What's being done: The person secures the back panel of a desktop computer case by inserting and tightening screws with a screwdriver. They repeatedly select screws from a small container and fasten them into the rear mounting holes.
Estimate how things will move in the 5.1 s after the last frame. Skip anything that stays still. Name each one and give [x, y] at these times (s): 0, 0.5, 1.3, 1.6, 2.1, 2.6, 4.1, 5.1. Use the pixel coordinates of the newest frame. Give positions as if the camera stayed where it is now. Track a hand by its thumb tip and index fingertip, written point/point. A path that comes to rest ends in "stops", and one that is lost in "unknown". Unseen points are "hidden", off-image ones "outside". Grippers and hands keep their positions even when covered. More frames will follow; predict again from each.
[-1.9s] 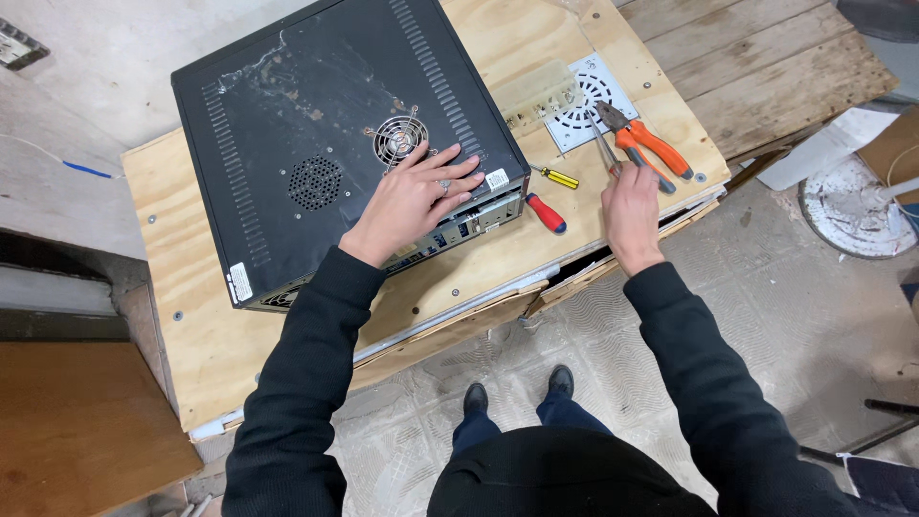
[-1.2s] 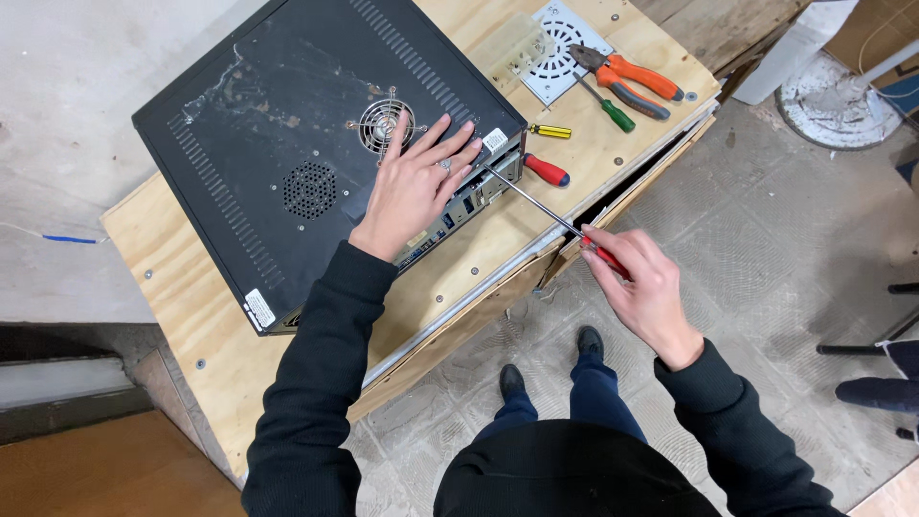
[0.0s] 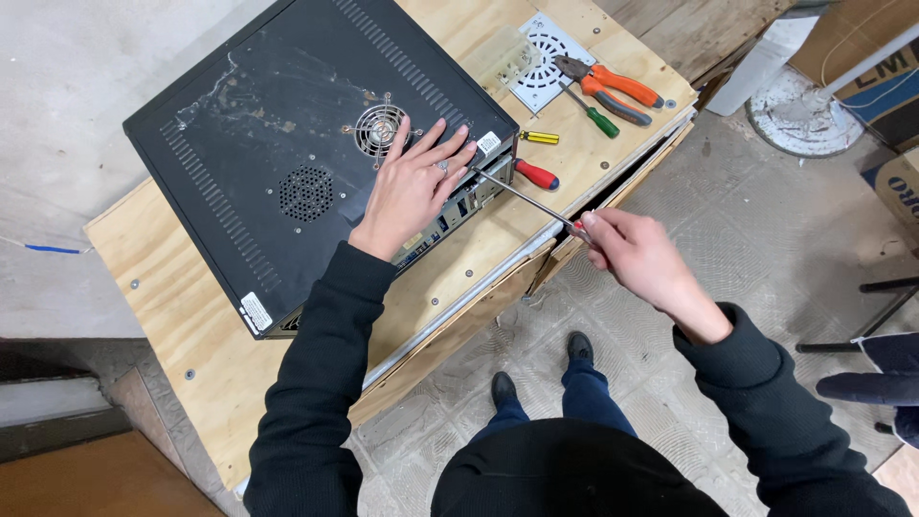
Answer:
long screwdriver with translucent red handle: [564, 221] [568, 220] [565, 224] [553, 233] [558, 222] [561, 224] [554, 236] [557, 230]
right hand: [587, 217]/[579, 241] [575, 234]/[586, 226] [570, 237]/[583, 229] [571, 228]/[560, 263] [568, 236]/[576, 233] [570, 242]/[579, 233] [554, 255]/[566, 247] [556, 243]/[573, 243]

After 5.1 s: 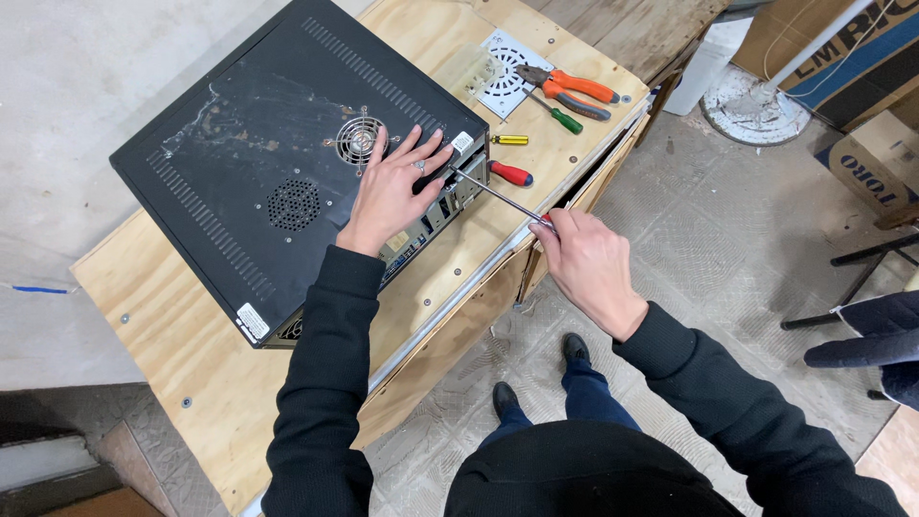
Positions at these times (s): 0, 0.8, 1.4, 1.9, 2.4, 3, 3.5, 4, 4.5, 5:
long screwdriver with translucent red handle: [534, 217] [541, 222] [541, 219] [612, 207] [642, 156] [584, 98] [560, 83] stops
left hand: [441, 181]/[455, 147] [438, 181]/[454, 147] [437, 186]/[456, 150] [448, 168]/[454, 145] [421, 198]/[427, 169] [350, 270]/[340, 249] [349, 254]/[338, 246] [442, 168]/[434, 148] stops
right hand: [534, 229]/[551, 228] [535, 237]/[549, 230] [540, 215]/[534, 243] [593, 219]/[585, 244] [624, 197]/[615, 181] [576, 162]/[561, 130] [562, 147]/[553, 121] [555, 137]/[550, 125] [487, 89]/[481, 93] [483, 103]/[469, 116]

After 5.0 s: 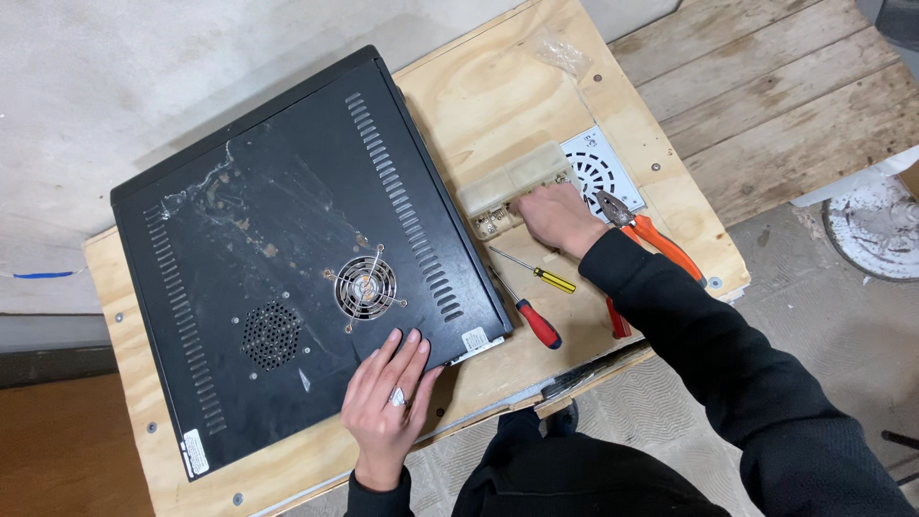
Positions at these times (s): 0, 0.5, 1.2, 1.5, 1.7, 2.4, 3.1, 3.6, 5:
left hand: [437, 361]/[428, 346] [438, 361]/[427, 344] [439, 360]/[429, 343] [439, 359]/[427, 343] [439, 358]/[428, 341] [440, 360]/[429, 343] [425, 402]/[423, 338] [427, 376]/[424, 337] [419, 371]/[422, 336]
right hand: [541, 212]/[521, 216] [544, 213]/[514, 200] [526, 223]/[507, 211] [526, 232]/[503, 212] [527, 232]/[504, 215] [525, 231]/[508, 220] [532, 225]/[519, 212] [545, 221]/[527, 200] [517, 209]/[530, 220]

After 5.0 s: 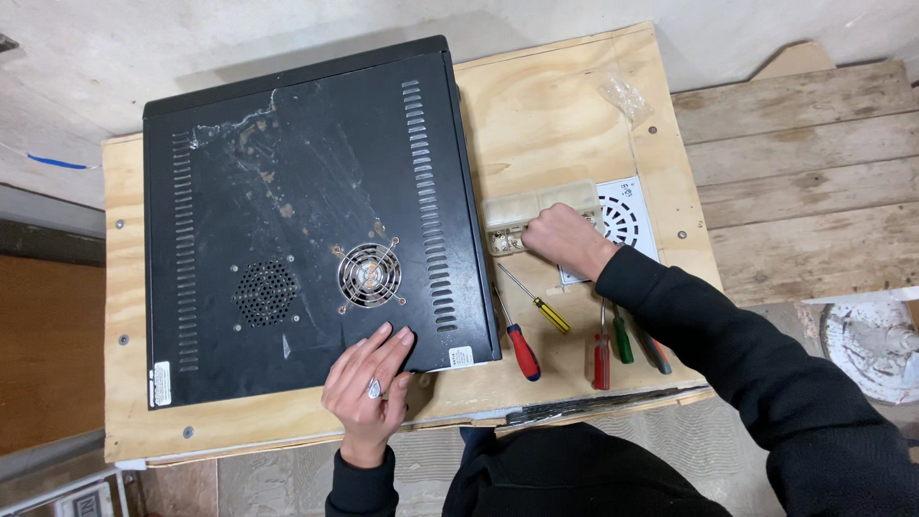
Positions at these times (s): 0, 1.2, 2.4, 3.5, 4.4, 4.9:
right hand: [537, 233]/[546, 247] [548, 238]/[550, 241] [544, 237]/[542, 233] [561, 241]/[567, 239] [597, 247]/[578, 233] [602, 245]/[584, 220]

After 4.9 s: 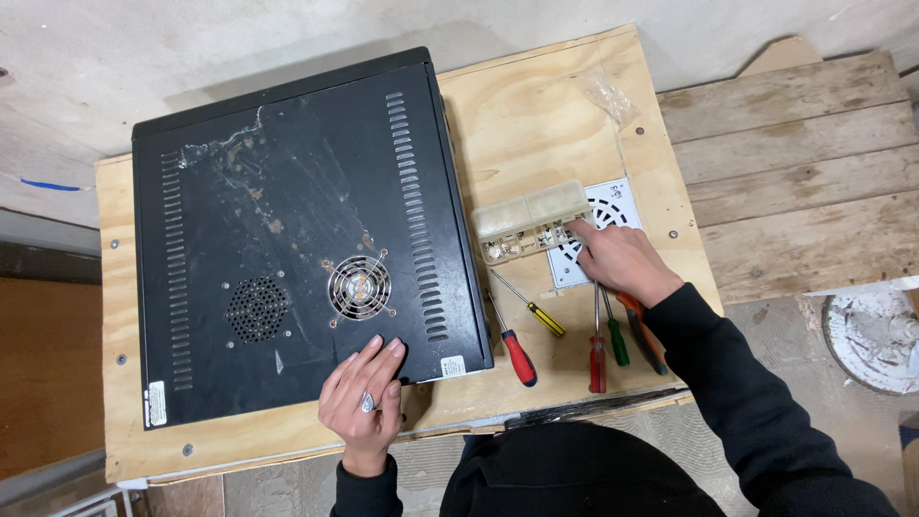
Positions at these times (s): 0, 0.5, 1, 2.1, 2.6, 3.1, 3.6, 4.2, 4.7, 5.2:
right hand: [592, 249]/[573, 224] [595, 250]/[576, 234] [600, 243]/[581, 226] [609, 244]/[588, 231] [613, 247]/[590, 225] [607, 243]/[590, 227] [592, 246]/[588, 242] [596, 246]/[581, 232] [573, 261]/[553, 245] [582, 257]/[563, 229]

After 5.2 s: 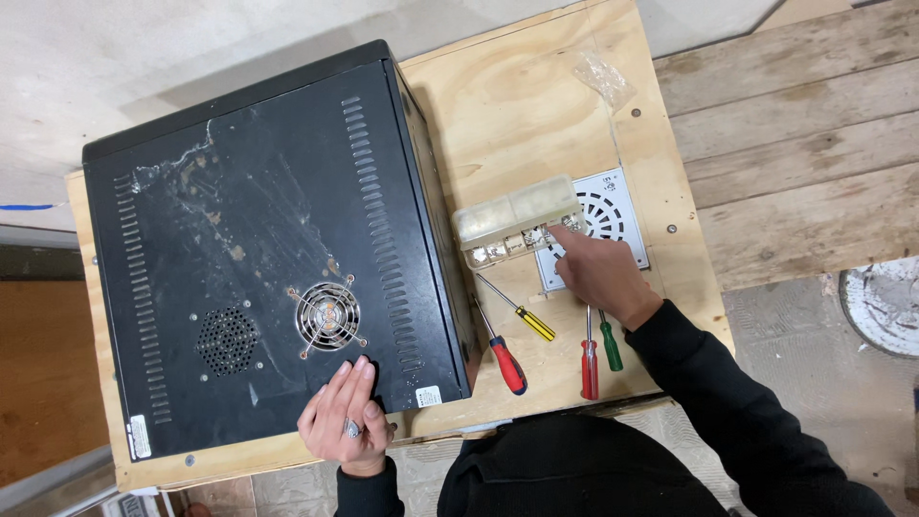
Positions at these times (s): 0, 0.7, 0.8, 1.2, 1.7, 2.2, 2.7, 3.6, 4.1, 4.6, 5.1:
left hand: [364, 407]/[374, 367] [364, 407]/[373, 367] [364, 407]/[374, 367] [364, 406]/[373, 367] [363, 406]/[373, 367] [362, 408]/[373, 368] [360, 409]/[374, 370] [360, 415]/[371, 375] [366, 419]/[371, 381] [367, 422]/[368, 384] [462, 432]/[463, 411]
right hand: [571, 257]/[550, 228] [574, 252]/[554, 240] [565, 257]/[549, 244] [564, 254]/[534, 233] [561, 258]/[540, 246] [552, 245]/[550, 235] [548, 249]/[542, 230] [555, 220]/[541, 236] [538, 241]/[544, 251] [534, 247]/[532, 240] [505, 381]/[492, 381]

